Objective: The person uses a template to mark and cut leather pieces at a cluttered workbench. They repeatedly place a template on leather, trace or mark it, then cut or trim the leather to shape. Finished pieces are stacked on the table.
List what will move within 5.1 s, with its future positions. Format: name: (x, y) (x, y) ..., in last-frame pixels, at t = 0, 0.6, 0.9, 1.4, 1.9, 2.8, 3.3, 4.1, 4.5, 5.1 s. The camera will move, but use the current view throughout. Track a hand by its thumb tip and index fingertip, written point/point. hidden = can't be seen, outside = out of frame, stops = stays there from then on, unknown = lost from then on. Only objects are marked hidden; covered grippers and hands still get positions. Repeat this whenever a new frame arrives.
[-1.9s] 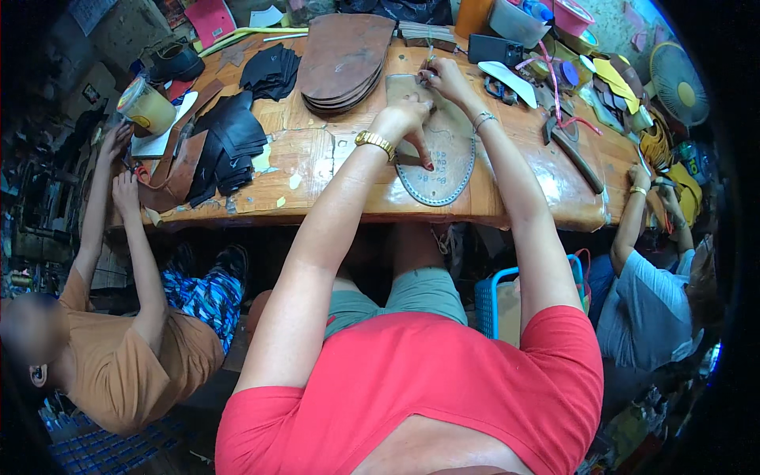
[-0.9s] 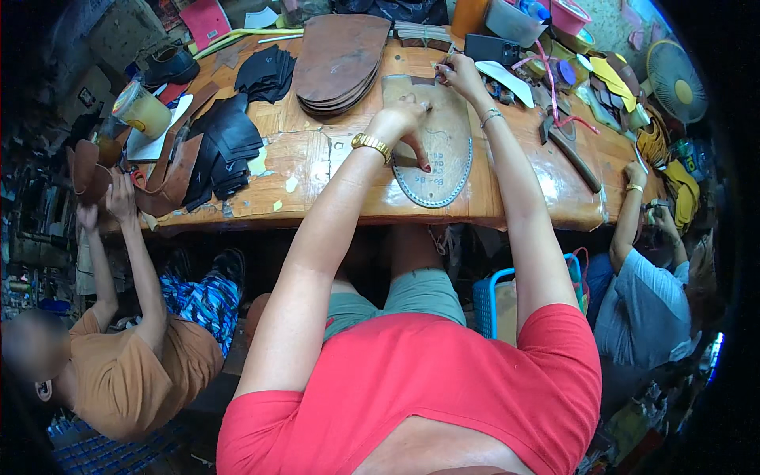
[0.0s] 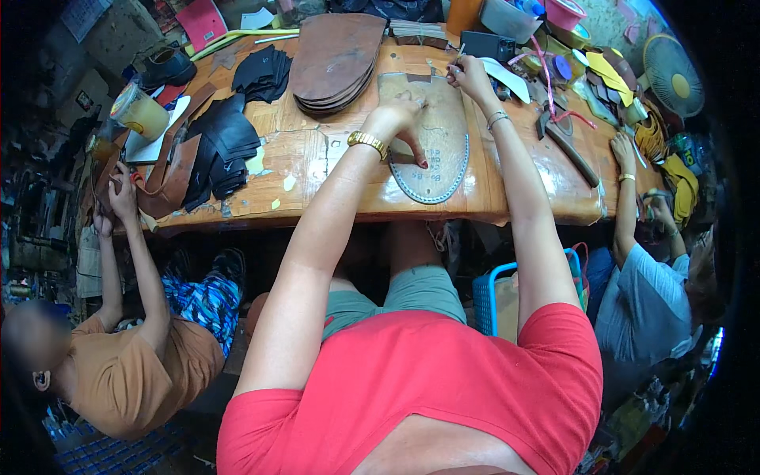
thin marking pen: (457, 59) (470, 62) (484, 83) (490, 122) (498, 119) (594, 463) hidden hidden hidden (563, 144)
right hand: (449, 67)/(450, 69) (464, 69)/(464, 72) (477, 81)/(471, 82) (487, 119)/(482, 123) (488, 120)/(487, 121) (629, 467)/outside (615, 469)/outside (616, 470)/outside (616, 467)/outside (560, 136)/(560, 120)

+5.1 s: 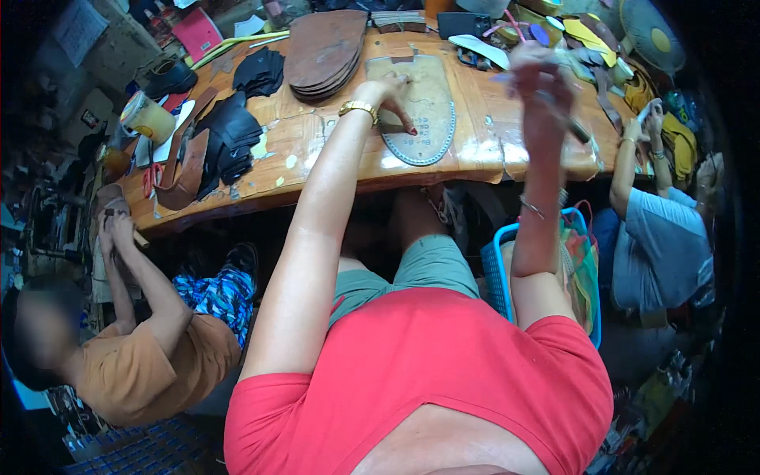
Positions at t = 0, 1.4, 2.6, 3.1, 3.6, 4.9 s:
thin marking pen: (528, 78) (466, 98) (474, 103) (462, 113) (471, 109) (466, 121)
right hand: (523, 72)/(521, 58) (460, 95)/(458, 98) (466, 100)/(464, 108) (456, 108)/(457, 113) (463, 107)/(461, 115) (456, 121)/(458, 124)

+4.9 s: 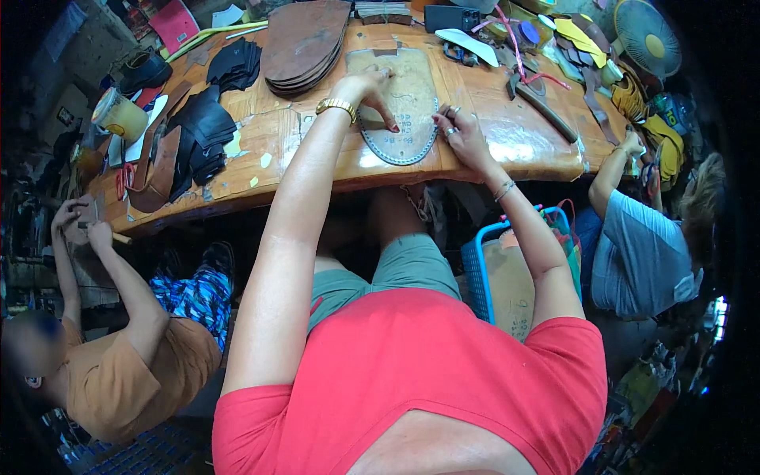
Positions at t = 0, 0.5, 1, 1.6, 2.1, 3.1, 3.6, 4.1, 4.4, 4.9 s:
thin marking pen: (448, 118) (450, 117) (446, 124) (448, 122) (439, 131) (433, 135) (434, 133) (426, 140) (422, 139) (420, 139)
right hand: (438, 117)/(439, 121) (437, 120)/(437, 125) (434, 125)/(434, 130) (438, 123)/(436, 128) (429, 130)/(430, 134) (423, 141)/(424, 145) (426, 137)/(425, 143) (417, 145)/(420, 148) (413, 144)/(415, 149) (409, 141)/(409, 146)

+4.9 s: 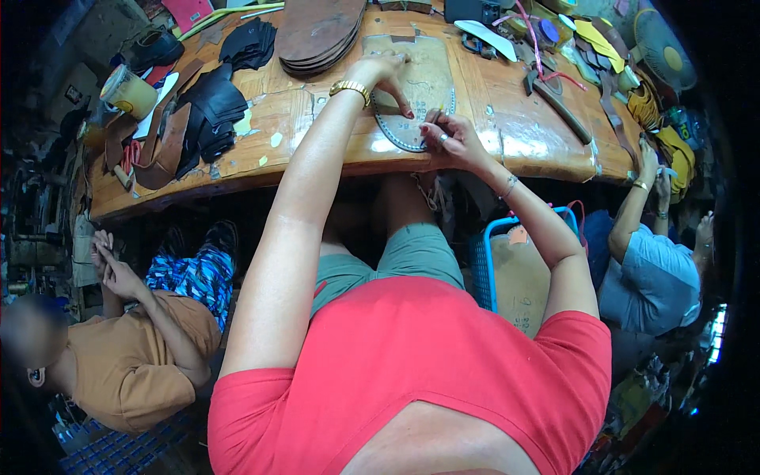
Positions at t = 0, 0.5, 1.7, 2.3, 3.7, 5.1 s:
thin marking pen: (435, 127) (422, 129) (410, 122) (399, 123) (395, 89) (389, 102)
left hand: (404, 113)/(405, 59) (404, 113)/(409, 58) (400, 103)/(406, 60) (397, 93)/(405, 59) (387, 85)/(399, 60) (384, 134)/(369, 76)
right hand: (424, 128)/(424, 133) (414, 134)/(415, 137) (401, 124)/(401, 125) (389, 125)/(394, 124) (387, 89)/(387, 96) (377, 105)/(380, 104)

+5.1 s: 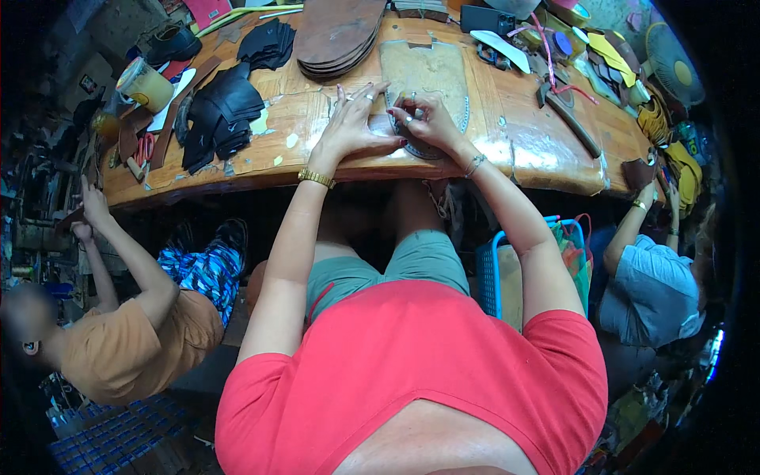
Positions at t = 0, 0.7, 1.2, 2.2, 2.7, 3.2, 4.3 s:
thin marking pen: (405, 109) (409, 103) (401, 104) (398, 91) (405, 83) (397, 84) (399, 81)
left hand: (398, 141)/(386, 83) (401, 143)/(384, 78) (399, 143)/(383, 79) (402, 144)/(382, 77) (402, 144)/(378, 72) stops
right hand: (393, 112)/(396, 111) (395, 103)/(395, 104) (393, 107)/(396, 105) (388, 95)/(390, 93) (395, 86)/(394, 88) stops

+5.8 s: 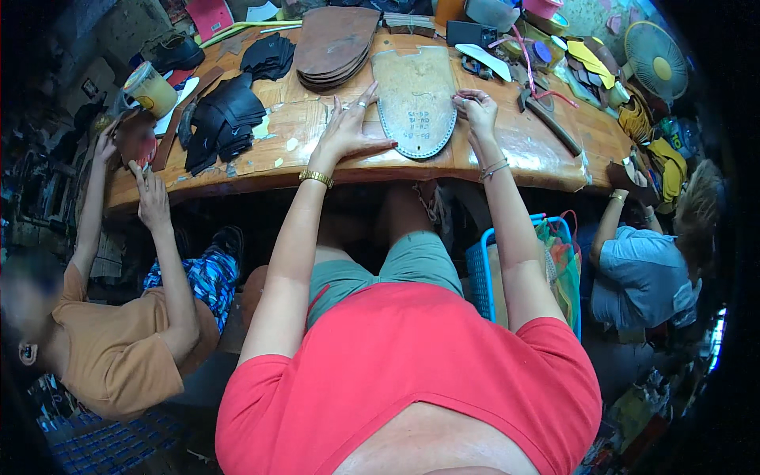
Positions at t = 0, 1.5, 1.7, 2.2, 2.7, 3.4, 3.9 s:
tan cardboard template: (416, 101) (504, 119) (499, 117) (498, 120) (499, 114) (504, 100) (506, 101)
thin marking pen: (467, 102) (543, 138) (540, 134) (539, 135) (542, 135) hidden hidden
rounded brown leather piece: hidden (410, 81) (346, 30) (332, 45) (342, 43) stops
left hand: (395, 147)/(374, 82) (393, 66)/(383, 39) (323, 17)/outside (308, 39)/(299, 28) (297, 142)/(293, 124) (298, 312)/(252, 299) (294, 301)/(255, 292)
right hand: (455, 97)/(458, 91) (530, 129)/(539, 127) (529, 128)/(538, 126) (528, 130)/(536, 127) (531, 127)/(538, 125) (532, 116)/(538, 114) (537, 117)/(541, 115)

